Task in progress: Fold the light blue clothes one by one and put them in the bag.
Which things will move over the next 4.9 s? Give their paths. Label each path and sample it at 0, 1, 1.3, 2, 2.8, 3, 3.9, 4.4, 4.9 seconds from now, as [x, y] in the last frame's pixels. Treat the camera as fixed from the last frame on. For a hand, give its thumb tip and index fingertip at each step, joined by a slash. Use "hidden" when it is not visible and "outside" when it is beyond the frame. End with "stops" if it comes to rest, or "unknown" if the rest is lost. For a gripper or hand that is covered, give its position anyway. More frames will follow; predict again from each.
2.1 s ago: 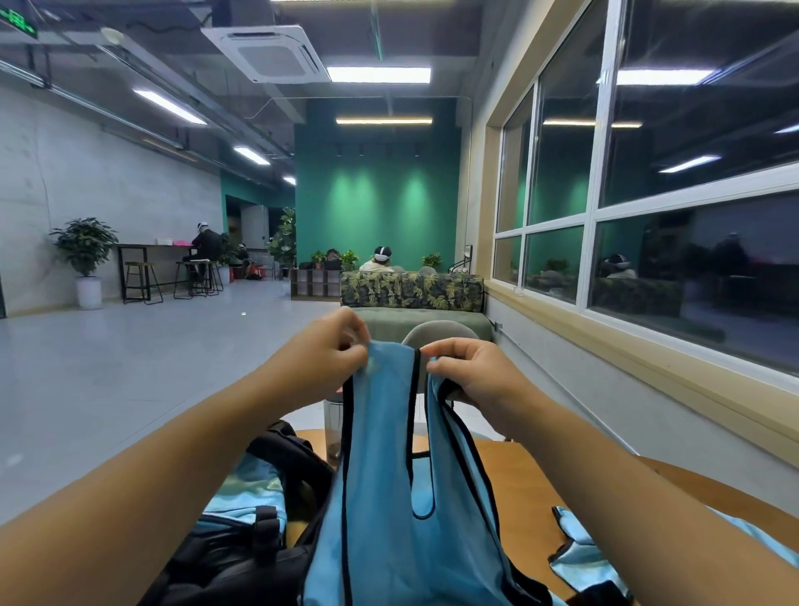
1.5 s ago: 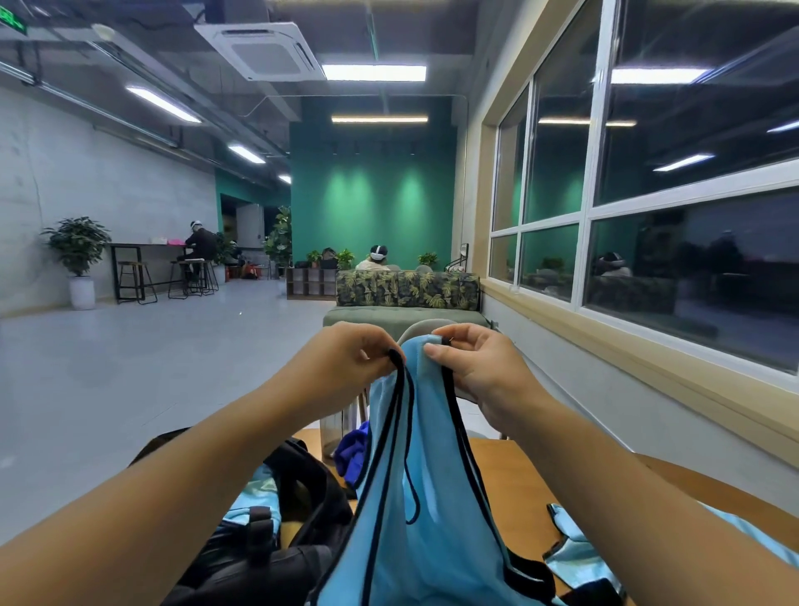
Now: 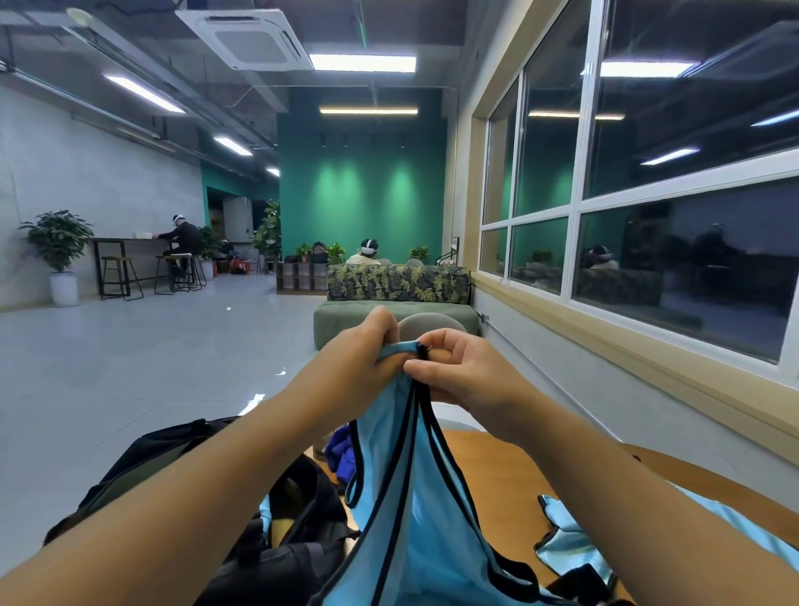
light blue vest with black trim: [418, 512] [428, 523] [433, 477] [459, 400] [517, 423] [491, 408] [526, 472] [560, 463] [466, 472]
left hand: [409, 350]/[394, 344] [431, 368]/[406, 365] [441, 329]/[428, 324] [446, 319]/[442, 308] [491, 356]/[426, 351] [463, 301]/[408, 298] [502, 151]/[560, 101] [471, 338]/[499, 334] [415, 407]/[408, 405]
right hand: [404, 366]/[407, 351] [445, 356]/[443, 354] [440, 335]/[435, 342] [438, 300]/[438, 298] [580, 145]/[579, 155] [610, 137]/[606, 152] outside/[756, 12] [611, 143]/[622, 166] [515, 293]/[527, 304]

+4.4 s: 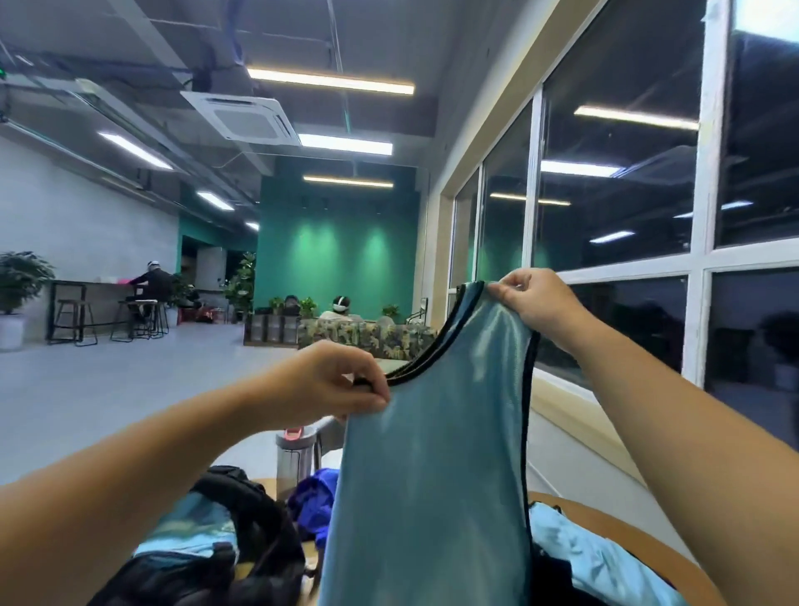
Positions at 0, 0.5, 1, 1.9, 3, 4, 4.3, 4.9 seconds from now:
light blue vest with black trim: [437, 481] [398, 504] [397, 530] [388, 585] [384, 592] [374, 605] outside outside
left hand: [386, 406]/[393, 405] [363, 455]/[358, 452] [363, 492]/[360, 499] [342, 548]/[348, 540] [338, 555]/[359, 544] [334, 557]/[349, 545] [335, 554]/[352, 538] [334, 551]/[348, 534]
right hand: [482, 288]/[490, 300] [442, 369]/[450, 377] [423, 419]/[417, 418] [398, 490]/[398, 496] [391, 507]/[400, 506] [390, 578]/[390, 572] [426, 558]/[410, 536] [424, 542]/[422, 537]

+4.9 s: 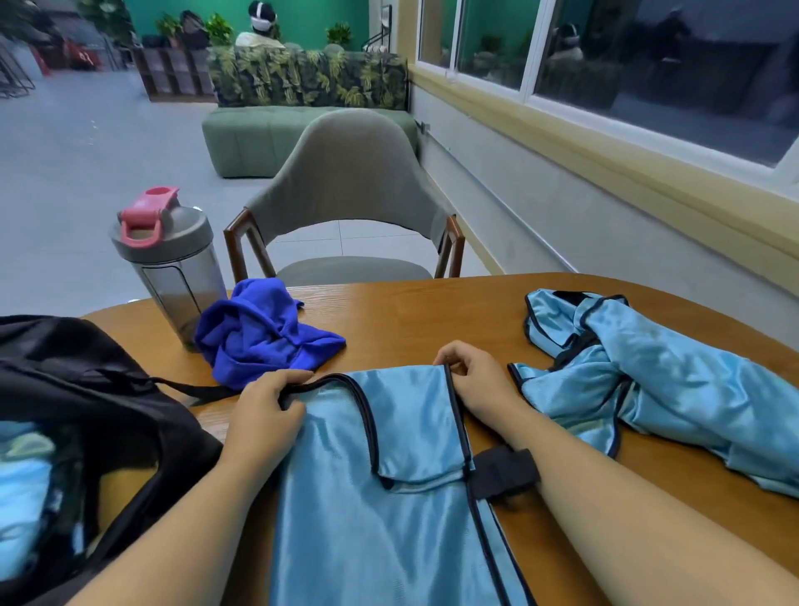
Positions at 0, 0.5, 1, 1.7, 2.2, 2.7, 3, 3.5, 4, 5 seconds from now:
light blue vest with black trim: [381, 500] [385, 489] [415, 496] [411, 487] [406, 485] outside outside outside [451, 580] [439, 573]
left hand: [292, 403]/[311, 375] [283, 398]/[305, 371] [441, 536]/[445, 477] [447, 470]/[464, 418] [376, 346]/[366, 322] [372, 519]/[376, 499] outside/[406, 601] outside/[414, 599] outside [406, 598]/[433, 540]
right hand: [436, 372]/[434, 370] [450, 351]/[434, 347] [411, 353]/[421, 335] [416, 329]/[435, 322] [417, 333]/[432, 323] [463, 465]/[468, 463] [495, 585]/[483, 578] [503, 483]/[463, 411] [498, 416]/[463, 414] [449, 405]/[453, 403]

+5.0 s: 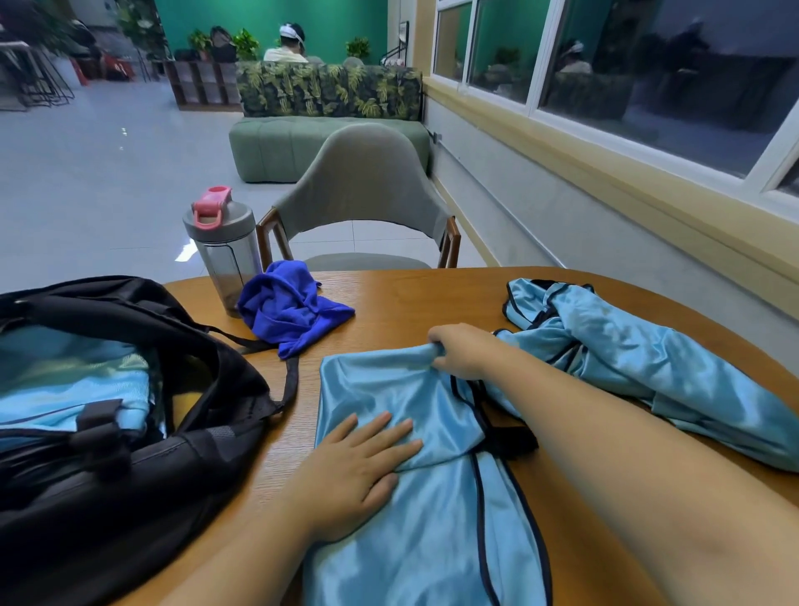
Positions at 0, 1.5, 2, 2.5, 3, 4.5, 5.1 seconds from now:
light blue vest with black trim: [418, 475] [414, 580] [417, 566] [422, 547] [422, 551] [96, 561] [102, 495]
left hand: [392, 486]/[415, 452] outside outside/[364, 503] [357, 502]/[287, 450] [367, 467]/[376, 469] outside/[0, 458] outside
right hand: [433, 358]/[436, 356] [476, 602]/[458, 545] [429, 489]/[431, 440] [479, 451]/[473, 423] [489, 460]/[472, 443] [197, 401]/[186, 384] [167, 381]/[162, 357]

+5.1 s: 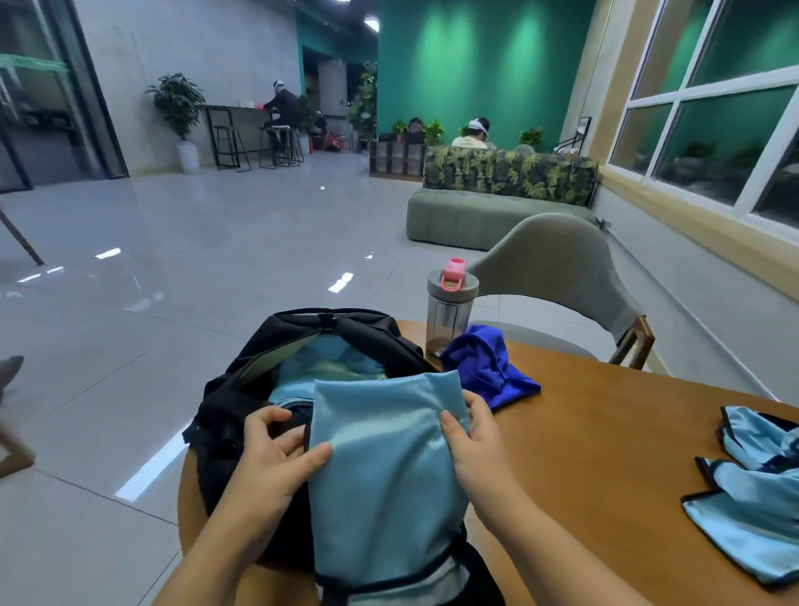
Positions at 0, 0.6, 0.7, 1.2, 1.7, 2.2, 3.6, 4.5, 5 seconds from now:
light blue vest with black trim: [387, 481] [386, 473] [381, 473] [346, 428] [344, 418] [336, 390] [335, 385] [349, 384] [348, 379]
left hand: [329, 447]/[299, 419] [319, 443]/[336, 405] [315, 440]/[335, 400] [276, 364]/[310, 334] [301, 366]/[326, 361] [305, 337]/[319, 325] [370, 424]/[371, 372] [347, 345]/[346, 358] [348, 410]/[365, 394]
right hand: [435, 408]/[436, 389] [428, 402]/[433, 374] [426, 402]/[432, 372] [409, 359]/[383, 351] [373, 350]/[353, 349] [364, 338]/[350, 325] [342, 366]/[356, 326] [360, 423]/[362, 404] [364, 431]/[347, 401]

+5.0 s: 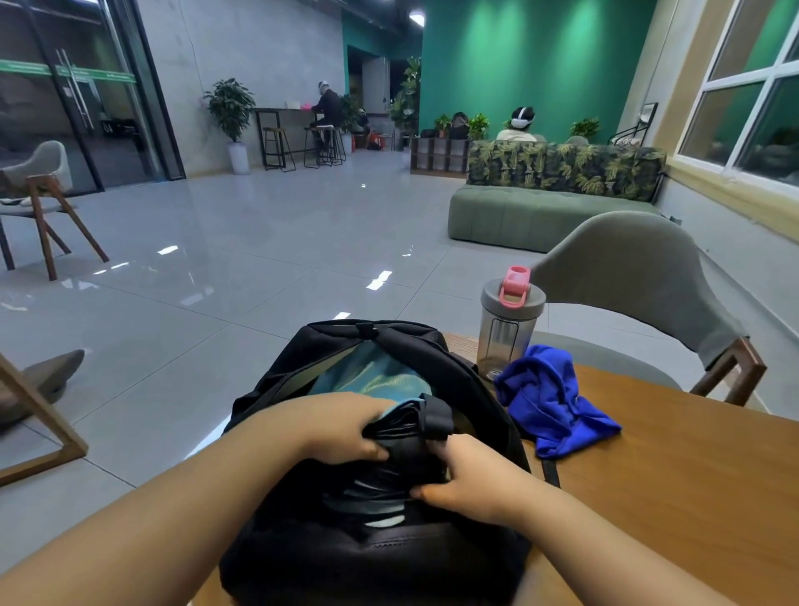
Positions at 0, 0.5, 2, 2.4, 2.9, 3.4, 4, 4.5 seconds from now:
light blue vest with black trim: [387, 400] [385, 397] [359, 388] stops
left hand: [389, 453]/[409, 433] [379, 437]/[409, 429] [490, 444]/[500, 427] [614, 590]/[658, 553] outside/[696, 565] outside/[686, 575] outside/[674, 582] outside
right hand: [408, 482]/[388, 440] [452, 483]/[419, 487] [503, 450]/[479, 427] [727, 578]/[688, 538] outside outside outside outside

